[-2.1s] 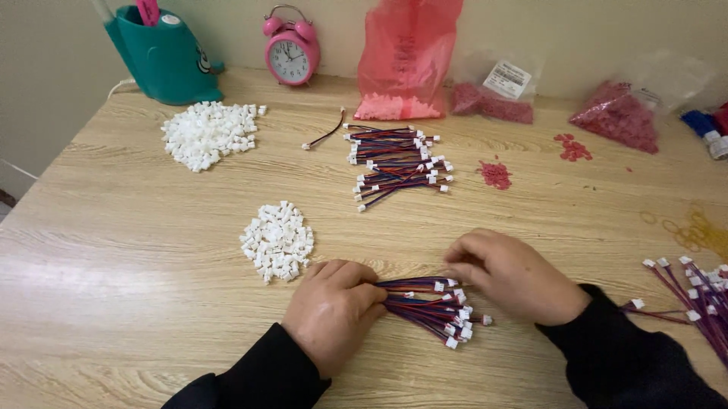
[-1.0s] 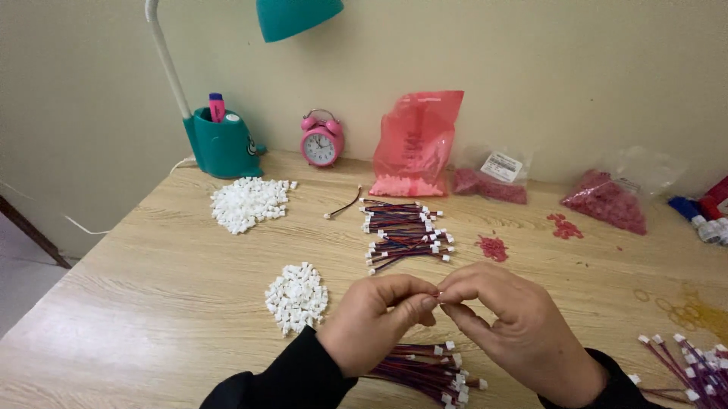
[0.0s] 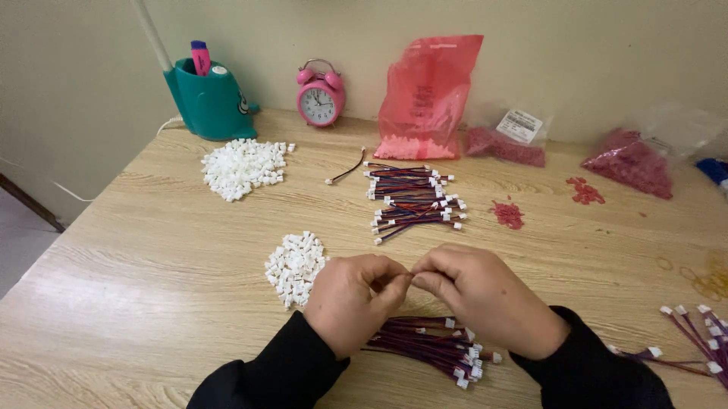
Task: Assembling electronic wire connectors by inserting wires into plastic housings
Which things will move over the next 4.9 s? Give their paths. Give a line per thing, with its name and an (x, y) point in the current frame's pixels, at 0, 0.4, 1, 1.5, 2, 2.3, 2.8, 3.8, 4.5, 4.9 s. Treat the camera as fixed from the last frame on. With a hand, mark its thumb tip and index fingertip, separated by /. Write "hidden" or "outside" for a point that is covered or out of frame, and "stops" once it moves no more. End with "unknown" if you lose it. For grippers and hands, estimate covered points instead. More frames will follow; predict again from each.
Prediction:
left hand: (406, 280)/(406, 288) (399, 271)/(398, 268) (397, 262)/(399, 265) (392, 258)/(395, 270) (394, 262)/(396, 268) (391, 266)/(393, 269) (388, 253)/(387, 255) (315, 243)/(320, 243) (339, 254)/(341, 254) (392, 270)/(397, 264)
right hand: (412, 283)/(415, 281) (420, 269)/(424, 283) (421, 265)/(427, 279) (416, 264)/(417, 273) (415, 265)/(414, 273) (429, 255)/(422, 242) (421, 271)/(424, 287) stops

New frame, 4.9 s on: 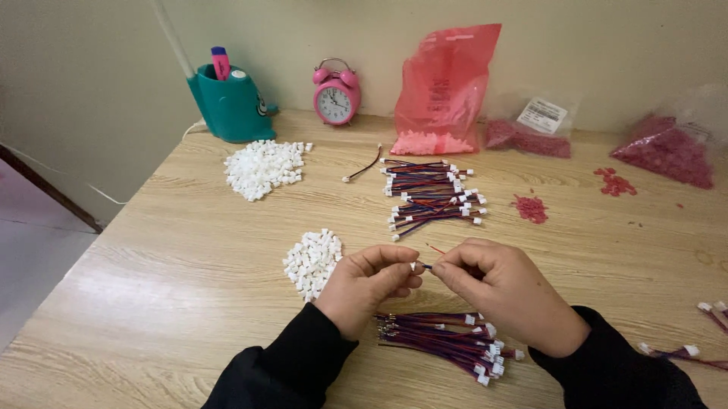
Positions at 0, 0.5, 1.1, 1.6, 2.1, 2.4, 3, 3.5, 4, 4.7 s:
right hand: (435, 269)/(437, 283) (440, 269)/(444, 289) (437, 272)/(444, 286) (440, 273)/(449, 286) (440, 274)/(451, 291) (438, 274)/(448, 289) (439, 273)/(452, 288) (441, 272)/(453, 289) (439, 276)/(449, 286) (434, 275)/(436, 286)

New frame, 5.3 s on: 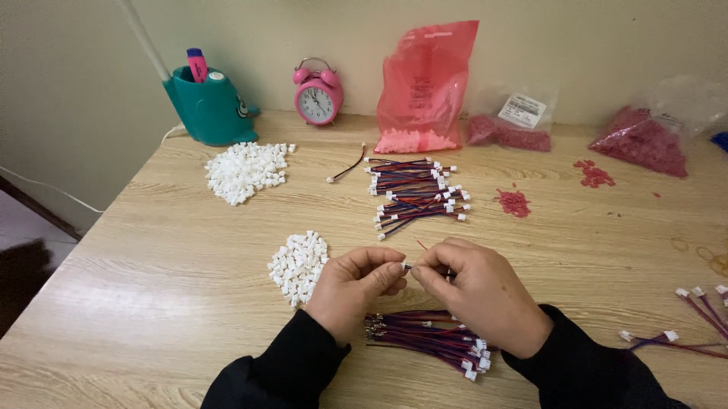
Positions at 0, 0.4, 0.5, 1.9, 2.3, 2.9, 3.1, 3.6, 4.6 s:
left hand: (399, 269)/(400, 260) (401, 268)/(401, 264) (396, 266)/(397, 262) (391, 260)/(393, 255) (391, 259)/(391, 257) (389, 257)/(396, 252) (387, 255)/(393, 254) (390, 257)/(397, 255) (393, 263)/(399, 258)
right hand: (416, 270)/(426, 283) (416, 269)/(419, 278) (414, 272)/(410, 269) (413, 277)/(407, 273) (412, 267)/(420, 266) (408, 271)/(409, 267) (400, 274)/(404, 280) (412, 257)/(422, 277) (406, 262)/(418, 273)

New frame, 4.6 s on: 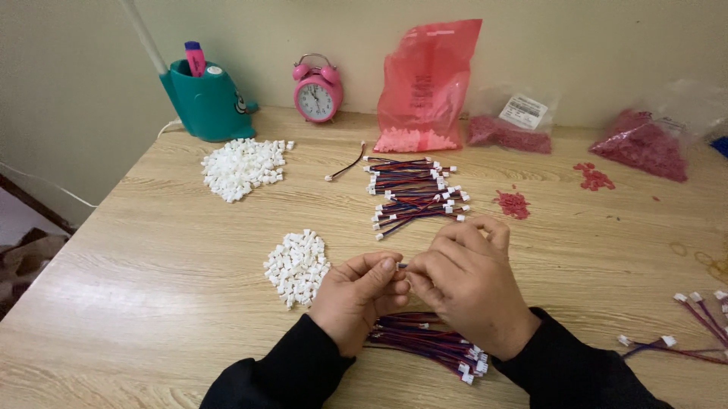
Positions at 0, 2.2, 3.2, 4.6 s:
red and blue wire lead with white plug: (406, 267) hidden (424, 239) (425, 250)
small white connector housing: (398, 266) hidden (384, 238) (387, 248)
left hand: (392, 264)/(398, 260) (608, 278)/(605, 283) (379, 266)/(380, 243) (423, 308)/(428, 307)
right hand: (406, 265)/(418, 275) (659, 338)/(647, 334) (456, 247)/(455, 232) (439, 313)/(426, 294)

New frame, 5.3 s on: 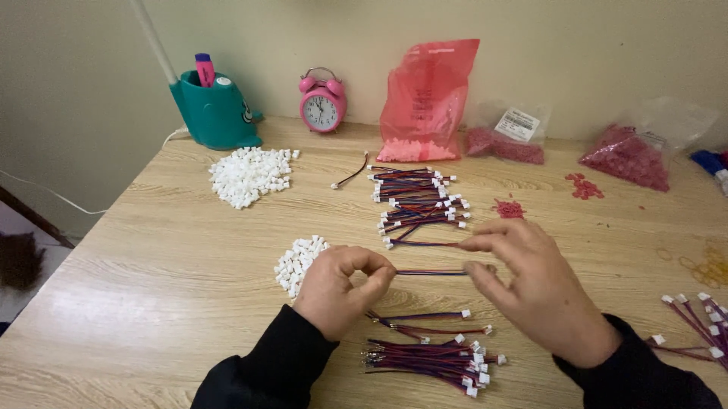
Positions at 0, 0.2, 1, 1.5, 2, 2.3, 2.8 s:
red and blue wire lead with white plug: (430, 272) (411, 278) (410, 267) (407, 267) (419, 277) (416, 278) (422, 274)
left hand: (391, 269)/(389, 282) (402, 276)/(401, 288) (395, 265)/(397, 274) (392, 265)/(397, 273) (408, 274)/(405, 273) (408, 274)/(405, 274) (338, 257)/(335, 253)
right hand: (464, 268)/(461, 253) (416, 279)/(422, 278) (417, 265)/(418, 278) (413, 270)/(418, 281) (429, 273)/(430, 290) (423, 278)/(423, 288) (420, 274)/(423, 284)

